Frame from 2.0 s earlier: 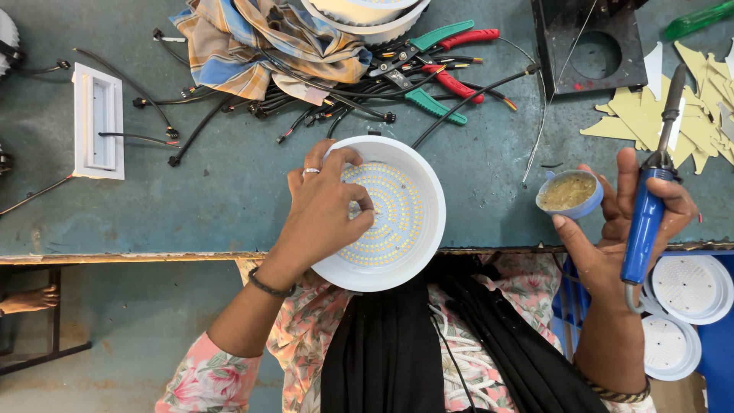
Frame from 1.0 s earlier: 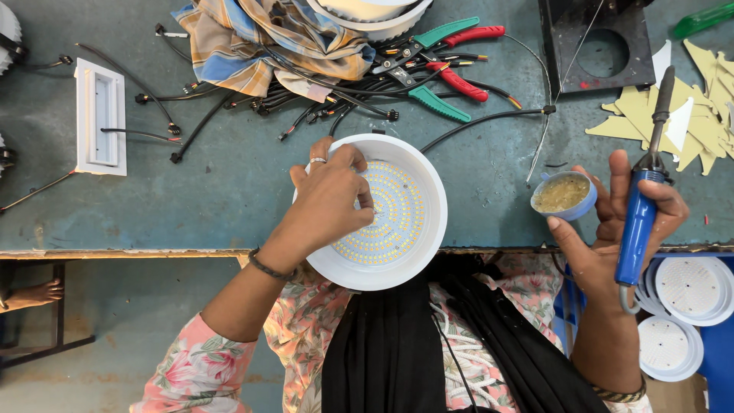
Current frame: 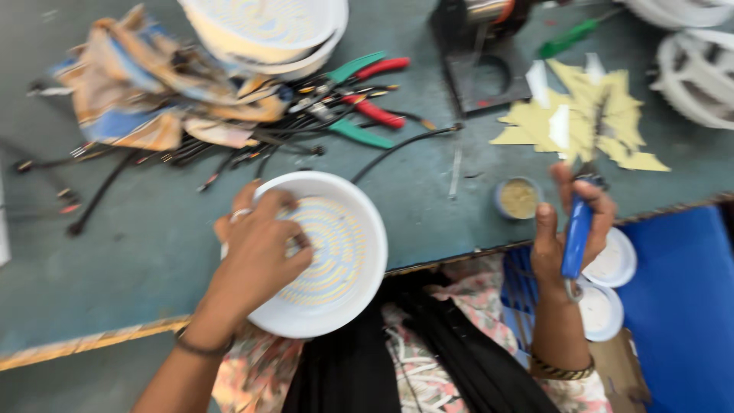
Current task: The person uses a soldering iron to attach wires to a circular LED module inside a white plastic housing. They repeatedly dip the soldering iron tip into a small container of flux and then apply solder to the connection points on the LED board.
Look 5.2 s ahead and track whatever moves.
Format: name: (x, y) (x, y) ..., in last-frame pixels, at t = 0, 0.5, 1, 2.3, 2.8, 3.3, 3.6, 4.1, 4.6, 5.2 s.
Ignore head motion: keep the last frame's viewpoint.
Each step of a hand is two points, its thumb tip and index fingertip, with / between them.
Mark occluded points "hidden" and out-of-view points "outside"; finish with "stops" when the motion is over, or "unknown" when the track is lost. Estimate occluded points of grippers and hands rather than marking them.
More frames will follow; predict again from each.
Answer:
blue soldering iron: (585, 197) (572, 246) (559, 225) (536, 212) (455, 238) (423, 242) (415, 246) (399, 262) (402, 259) (390, 265)
round white housing with LED board: (307, 254) (299, 259) (303, 259) (328, 240) (326, 244) (324, 245) (321, 249) (317, 251) stops
left hand: (306, 255)/(300, 251) (306, 258)/(301, 250) (308, 258)/(303, 250) (317, 241)/(313, 240) (315, 250)/(315, 248) (312, 243)/(316, 239) (311, 251)/(313, 247) (310, 251)/(309, 248) stops
right hand: (540, 204)/(579, 190) (556, 232)/(556, 224) (540, 213)/(539, 209) (548, 200)/(535, 207) (426, 237)/(437, 235) (392, 241)/(395, 234) (385, 245)/(388, 240) (368, 263)/(371, 257) (370, 261)/(375, 253) (362, 265)/(362, 258)

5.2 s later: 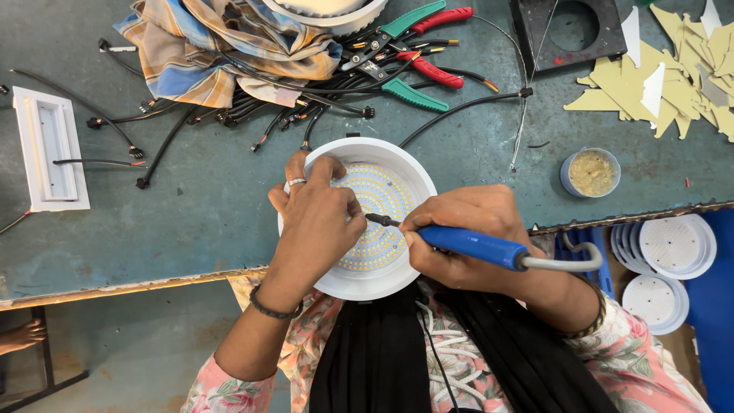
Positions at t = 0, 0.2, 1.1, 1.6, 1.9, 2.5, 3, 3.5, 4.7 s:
blue soldering iron: (443, 237) (461, 231) (640, 212) (640, 199) (642, 200) (658, 200) (613, 203) (516, 218) (532, 222)
round white housing with LED board: (358, 219) (357, 219) (346, 226) (344, 228) (345, 228) (348, 226) (371, 213) stops
left hand: (356, 221)/(354, 216) (355, 222)/(351, 217) (350, 222)/(344, 204) (347, 225)/(342, 214) (348, 225)/(342, 214) (353, 227)/(343, 213) (350, 236)/(346, 222) (347, 229)/(354, 215) (355, 233)/(360, 229)
right hand: (413, 236)/(414, 229) (429, 232)/(430, 223) (633, 197)/(630, 192) (618, 181)/(615, 178) (621, 182)/(617, 178) (636, 183)/(632, 178) (625, 204)/(627, 189) (508, 229)/(513, 198) (523, 232)/(529, 205)

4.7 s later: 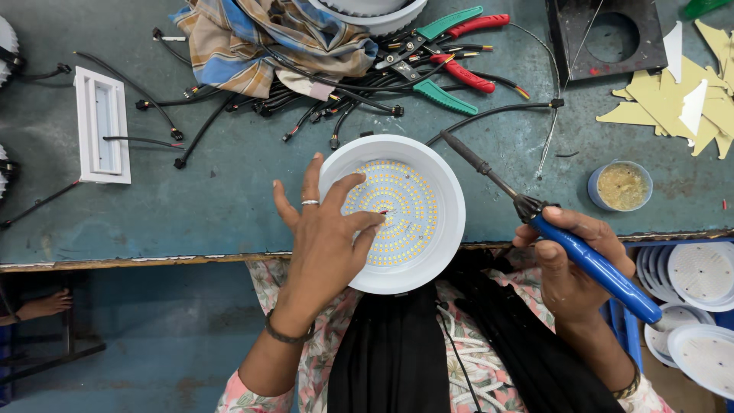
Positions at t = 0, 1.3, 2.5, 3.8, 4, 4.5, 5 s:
blue soldering iron: (555, 233) (425, 181) (434, 180) (692, 204) (683, 198) (493, 177) (473, 175)
small blue flux container: (620, 186) (620, 186) (620, 186) (620, 186) (618, 195) (423, 209) (393, 215)
round white housing with LED board: (387, 215) (410, 210) (411, 208) (377, 222) (373, 226) (396, 214) (409, 207)
left hand: (374, 231)/(380, 228) (397, 213)/(400, 207) (403, 207)/(408, 198) (383, 226)/(383, 217) (379, 229)/(379, 222) (395, 218)/(394, 213) (398, 210)/(404, 203)
right hand: (545, 242)/(553, 216) (424, 216)/(408, 179) (428, 213)/(418, 184) (580, 223)/(677, 195) (574, 214)/(669, 191) (446, 240)/(469, 187) (444, 243)/(450, 181)

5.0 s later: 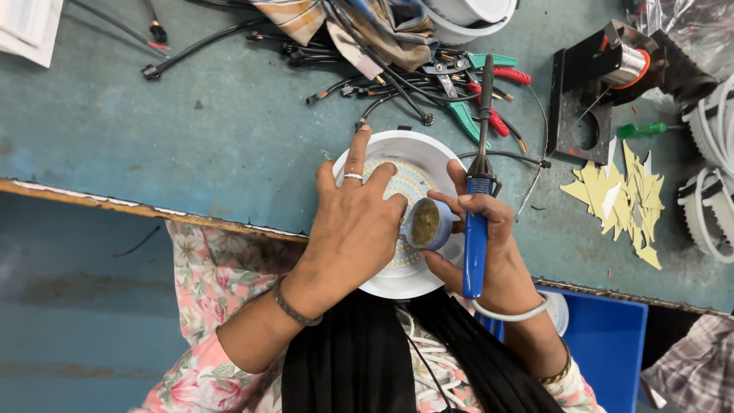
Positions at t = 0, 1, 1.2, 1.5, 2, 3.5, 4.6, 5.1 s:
blue soldering iron: (478, 204) (473, 207) (474, 204) (465, 202) (458, 207) (613, 243) (604, 243) (592, 234)
small blue flux container: (429, 224) (424, 230) (428, 226) (426, 229) (425, 230) (553, 231) (547, 234) (540, 224)
round white housing with LED board: (399, 215) (400, 214) (400, 214) (398, 213) (397, 213) (382, 216) (365, 213) (369, 212)
left hand: (389, 214)/(394, 209) (386, 215)/(391, 208) (394, 213)/(398, 208) (390, 210)/(389, 208) (393, 210)/(394, 204) (378, 215)/(375, 215) (358, 222)/(360, 216) (360, 220)/(364, 213)
right hand: (424, 257)/(464, 205) (422, 263)/(459, 207) (428, 261)/(460, 205) (429, 259)/(450, 210) (428, 259)/(440, 212) (529, 250)/(603, 240) (527, 246)/(598, 238) (519, 236)/(586, 231)

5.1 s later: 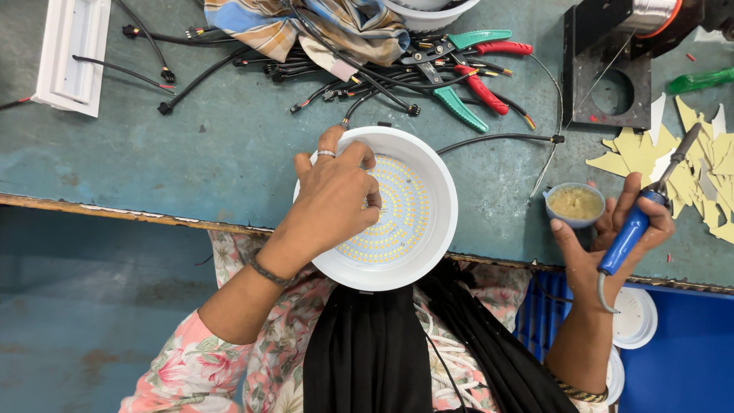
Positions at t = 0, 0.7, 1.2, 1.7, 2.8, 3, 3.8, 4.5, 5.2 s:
blue soldering iron: (643, 211) (579, 237) (530, 221) (523, 219) (514, 220) (511, 219) (597, 211) (656, 239) (652, 237)
round white housing with LED board: (376, 209) (389, 204) (396, 201) (396, 202) (396, 201) (397, 201) (395, 204) (369, 217) (366, 218)
left hand: (368, 217)/(371, 210) (378, 205)/(378, 201) (384, 205)/(385, 195) (382, 204)/(384, 195) (384, 202)/(387, 197) (383, 202)/(384, 194) (383, 201)/(384, 195) (373, 218)/(375, 213) (372, 219)/(375, 212)
right hand: (554, 221)/(633, 208) (588, 246)/(604, 209) (506, 208)/(510, 200) (499, 207)/(504, 199) (490, 209)/(494, 205) (489, 207)/(490, 202) (585, 196)/(582, 197) (648, 220)/(645, 222) (641, 217)/(639, 217)

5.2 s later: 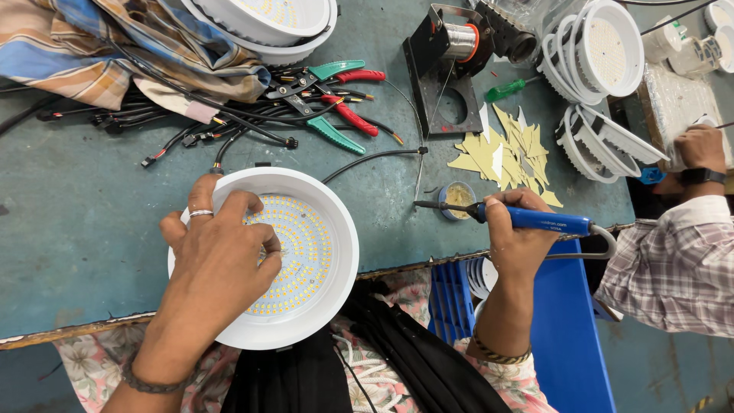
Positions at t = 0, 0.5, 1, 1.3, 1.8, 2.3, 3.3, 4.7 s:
blue soldering iron: (505, 215) (508, 202) (508, 196) (531, 198) (507, 191) (434, 226) (427, 221) (435, 216)
round white housing with LED board: (265, 258) (266, 257) (267, 258) (268, 256) (276, 251) (289, 240) stops
left hand: (272, 257)/(273, 249) (272, 256)/(271, 251) (272, 256)/(273, 249) (272, 259)/(274, 249) (278, 248)/(279, 236) stops
right hand: (494, 201)/(493, 201) (501, 188)/(497, 191) (503, 185)/(497, 185) (531, 183)/(526, 189) (525, 172)/(508, 179) (425, 215)/(424, 216) (413, 209)/(414, 209) (421, 206)/(421, 201)

